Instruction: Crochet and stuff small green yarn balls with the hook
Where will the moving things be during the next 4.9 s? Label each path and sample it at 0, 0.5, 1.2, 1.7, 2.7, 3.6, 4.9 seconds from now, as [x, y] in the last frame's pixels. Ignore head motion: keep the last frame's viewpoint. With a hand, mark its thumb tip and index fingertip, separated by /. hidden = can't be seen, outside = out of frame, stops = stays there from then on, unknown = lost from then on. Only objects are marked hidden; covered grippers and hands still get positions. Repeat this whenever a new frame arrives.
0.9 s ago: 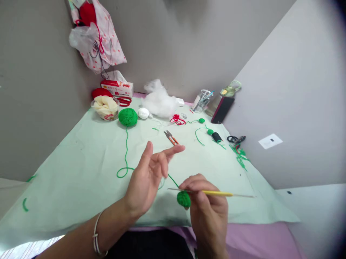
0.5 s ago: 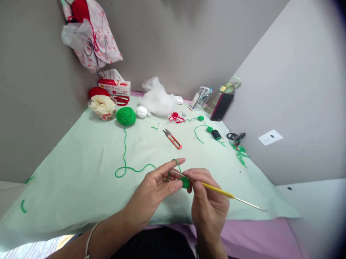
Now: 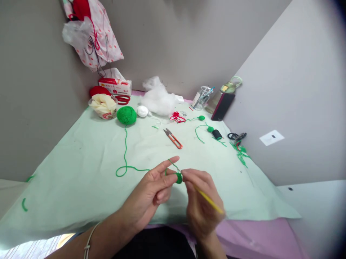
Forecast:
yellow-handled crochet hook: [209, 200] [218, 182] [210, 181] [213, 179] [219, 183] [213, 174] [191, 223]
small green crochet piece: [179, 178] [174, 173] [176, 178] stops
left hand: [180, 172]/[179, 156] [177, 170]/[178, 157] [179, 172]/[178, 155] [182, 175]/[181, 159] [180, 176]/[180, 161] [180, 176]/[183, 165] [177, 174]/[178, 161]
right hand: [188, 181]/[183, 174] [198, 175]/[192, 173] [192, 174]/[185, 172] [192, 172]/[185, 172] [198, 178]/[188, 178] [201, 171]/[193, 173] [182, 188]/[173, 182]

